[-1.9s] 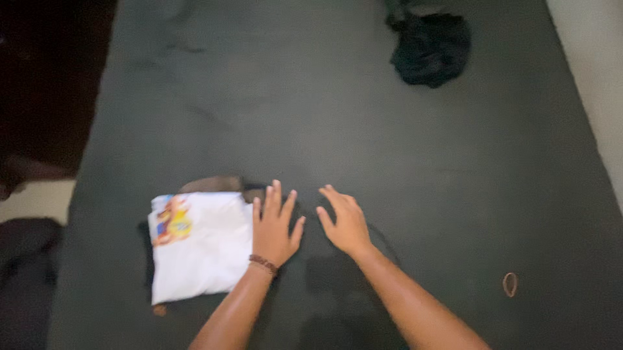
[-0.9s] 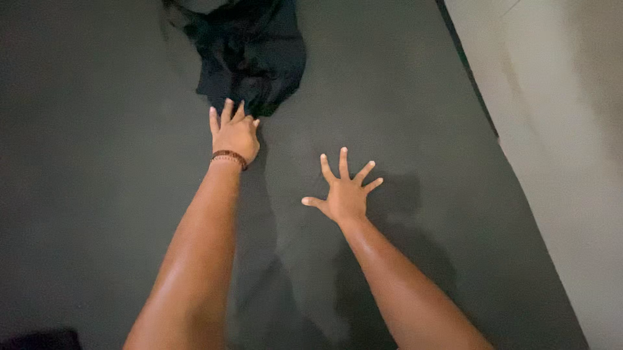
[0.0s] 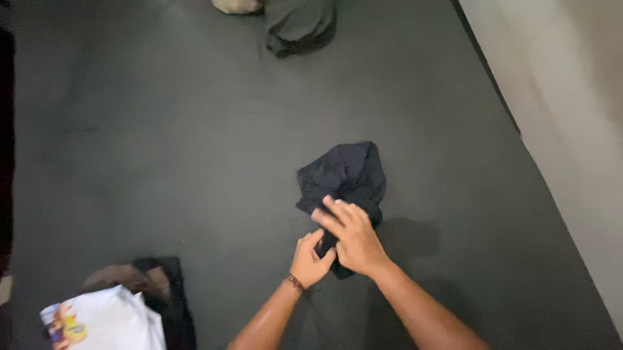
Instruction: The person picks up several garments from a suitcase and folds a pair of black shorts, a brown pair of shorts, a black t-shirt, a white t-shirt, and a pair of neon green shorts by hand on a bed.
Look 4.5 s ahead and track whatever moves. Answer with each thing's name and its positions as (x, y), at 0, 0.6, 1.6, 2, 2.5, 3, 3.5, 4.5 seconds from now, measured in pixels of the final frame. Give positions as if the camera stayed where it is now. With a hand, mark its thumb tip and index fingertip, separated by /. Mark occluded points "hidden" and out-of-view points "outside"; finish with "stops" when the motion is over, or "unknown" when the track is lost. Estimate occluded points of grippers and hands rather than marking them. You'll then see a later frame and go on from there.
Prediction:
black shorts: (343, 185) outside outside (287, 332) outside (285, 333) outside outside
left hand: (330, 249)/(321, 243) outside (196, 316)/(202, 300) (197, 313)/(184, 276) (213, 314)/(220, 287) (221, 238)/(221, 215) (263, 224)/(235, 188) outside
right hand: (343, 238)/(325, 210) outside outside (483, 334)/(476, 314) outside outside outside outside

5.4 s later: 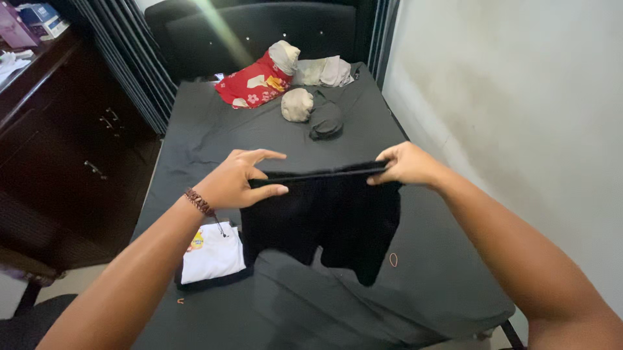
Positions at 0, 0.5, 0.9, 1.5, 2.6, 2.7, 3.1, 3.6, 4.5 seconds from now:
black shorts: (319, 216) (297, 209) (317, 207) (317, 187) (321, 223) (323, 209) (321, 237) (315, 257) (265, 296)
left hand: (278, 194)/(264, 190) (257, 163)/(252, 165) (273, 165)/(271, 160) (299, 151)/(289, 151) (309, 192)/(305, 179) (305, 195)/(304, 183) (306, 282)/(316, 262) (304, 259)/(295, 251) (217, 280)/(228, 287)
right hand: (372, 184)/(375, 176) (368, 182)/(359, 172) (367, 152)/(367, 143) (332, 143)/(340, 150) (346, 185)/(341, 174) (347, 189)/(342, 176) (344, 277)/(337, 258) (331, 260)/(339, 249) (294, 260)/(292, 275)

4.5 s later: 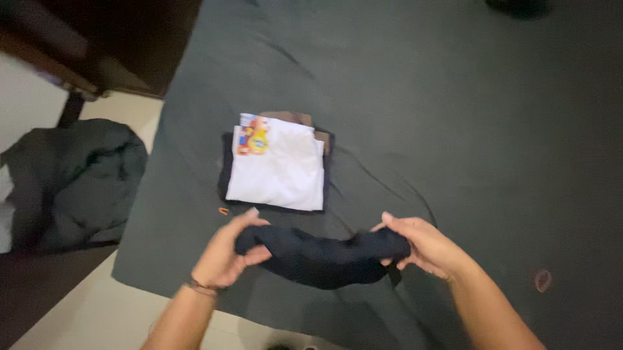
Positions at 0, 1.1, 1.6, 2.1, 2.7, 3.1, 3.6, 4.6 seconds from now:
black shorts: (323, 257) (262, 170) (262, 170) hidden hidden hidden hidden hidden
left hand: (250, 213)/(265, 221) (323, 194)/(303, 155) outside unknown
right hand: (388, 217)/(374, 236) (338, 206)/(368, 165) unknown

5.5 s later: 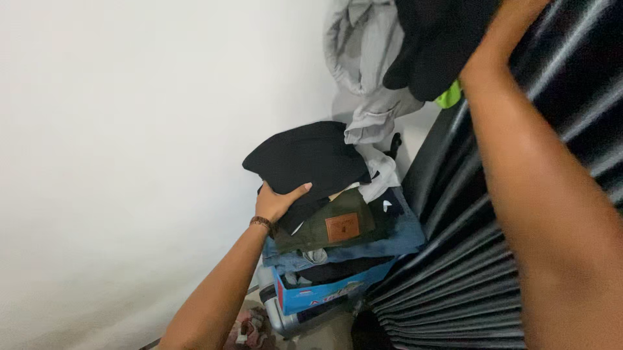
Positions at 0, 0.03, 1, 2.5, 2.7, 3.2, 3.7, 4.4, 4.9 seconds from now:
neon green shorts: (449, 95) (454, 95) (440, 161) (405, 117) (322, 125) (8, 328) outside outside outside
bunch of black and gray clothes: (404, 53) (405, 53) (385, 100) (334, 117) (241, 130) outside outside outside outside
folded black garment: (307, 163) (307, 163) (321, 189) (302, 200) (302, 200) (302, 200) hidden hidden hidden
left hand: (309, 189)/(276, 180) (309, 189)/(277, 180) (316, 187)/(310, 179) (286, 157)/(286, 134) (159, 164)/(188, 127) outside outside outside unknown
right hand: outside outside (470, 55)/(474, 33) (402, 54)/(399, 52) (300, 47)/(297, 28) outside outside outside outside

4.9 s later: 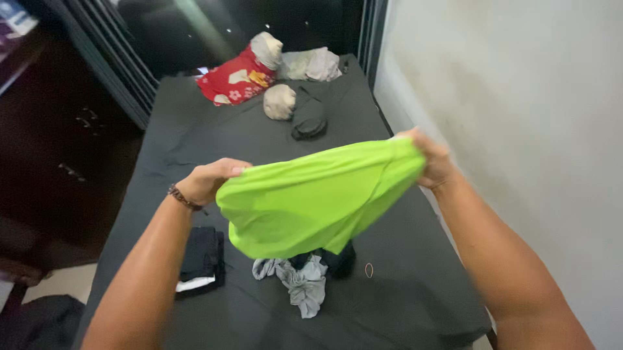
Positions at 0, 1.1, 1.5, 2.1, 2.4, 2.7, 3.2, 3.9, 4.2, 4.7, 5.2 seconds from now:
neon green shorts: (311, 199) (279, 202) (256, 202) (293, 203) (282, 196) (267, 228) (301, 240) (287, 211) (292, 232) (279, 172) (295, 220)
left hand: (238, 171)/(254, 182) (228, 167)/(234, 147) (256, 167)/(258, 164) (206, 196)/(203, 186) (219, 207)/(213, 209) (196, 235)/(194, 232) (288, 235)/(290, 227) (251, 192)/(259, 183) (295, 191)/(303, 188) (248, 177)/(245, 165) (243, 215)/(246, 204)
right hand: (409, 134)/(386, 151) (329, 210)/(331, 158) (287, 178)/(290, 168) (378, 126)/(378, 123) (358, 133)/(361, 125) (342, 189)/(349, 182) (274, 176)/(271, 182) (287, 164)/(278, 147) (266, 196)/(245, 172) (361, 137)/(350, 122) (373, 182)/(364, 177)

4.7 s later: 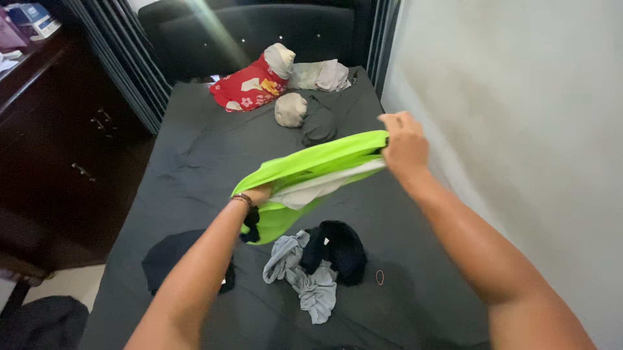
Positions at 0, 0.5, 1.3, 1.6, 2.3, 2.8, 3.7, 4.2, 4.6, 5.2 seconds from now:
neon green shorts: (307, 177) (321, 224) (316, 238) (312, 228) (313, 242) (305, 218) (310, 223) (305, 170) (326, 225) (317, 207)
left hand: (275, 182)/(271, 170) (272, 217)/(273, 207) (269, 243)/(267, 228) (253, 228)/(233, 236) (231, 200)/(221, 192) (238, 214)/(232, 211) (264, 180)/(257, 189) (294, 163)/(304, 159) (307, 210)/(313, 195) (283, 209)/(283, 198)
right hand: (391, 143)/(382, 129) (400, 190)/(389, 184) (400, 182)/(390, 180) (416, 189)/(396, 189) (393, 164)/(390, 175) (373, 191)/(389, 189) (340, 169)/(348, 165) (306, 164)/(306, 148) (342, 186)/(326, 176) (335, 196)/(330, 183)

